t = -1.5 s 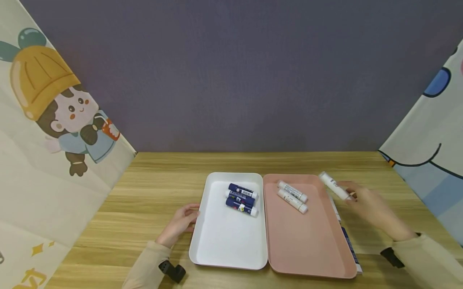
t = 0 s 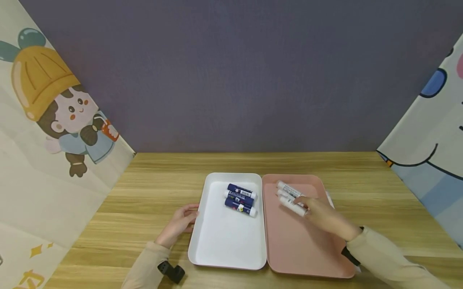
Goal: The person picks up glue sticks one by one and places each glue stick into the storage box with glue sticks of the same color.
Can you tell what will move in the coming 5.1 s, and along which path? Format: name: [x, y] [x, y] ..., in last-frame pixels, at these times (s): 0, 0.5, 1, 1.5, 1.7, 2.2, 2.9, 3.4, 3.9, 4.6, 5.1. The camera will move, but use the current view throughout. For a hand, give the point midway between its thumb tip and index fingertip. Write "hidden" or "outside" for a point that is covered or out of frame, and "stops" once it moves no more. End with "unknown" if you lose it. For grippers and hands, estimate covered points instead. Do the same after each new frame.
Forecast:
white glue stick: [293, 206] [289, 209] [286, 211] [285, 214] [283, 221] stops
right hand: [303, 210] [297, 210] [295, 213] [294, 211] [294, 206] [305, 199] [324, 192] [337, 192] [339, 197] [337, 200] [336, 202]

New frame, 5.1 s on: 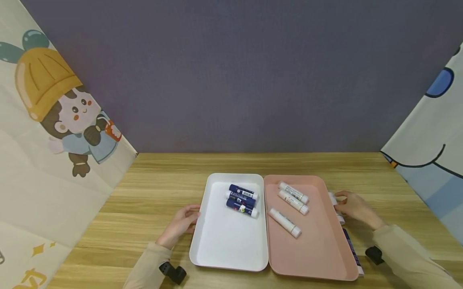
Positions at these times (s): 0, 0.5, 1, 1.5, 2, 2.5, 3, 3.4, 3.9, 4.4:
white glue stick: [337, 208] [338, 208] [339, 207] [343, 201] [339, 197] [328, 196] [318, 198] [310, 201] [302, 208] [297, 212]
right hand: [339, 203] [338, 202] [341, 201] [346, 195] [341, 191] [328, 190] [316, 193] [308, 196] [299, 202] [295, 206]

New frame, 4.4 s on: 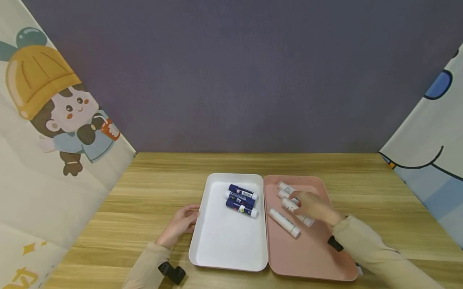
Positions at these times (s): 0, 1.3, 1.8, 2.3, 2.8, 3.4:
right hand: [295, 206] [293, 211] [297, 206] [310, 202] [328, 207] [344, 216]

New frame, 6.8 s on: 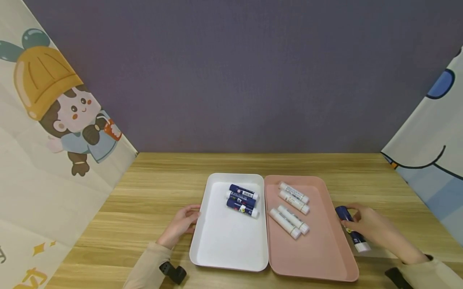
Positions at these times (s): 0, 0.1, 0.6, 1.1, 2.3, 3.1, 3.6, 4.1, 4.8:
dark blue glue stick: [352, 229] [349, 226] [331, 221] [314, 215] [267, 207] [245, 211] [242, 214] [239, 218] [243, 214]
right hand: [348, 215] [345, 214] [325, 210] [307, 206] [261, 205] [241, 206] [236, 213] [233, 217] [236, 212]

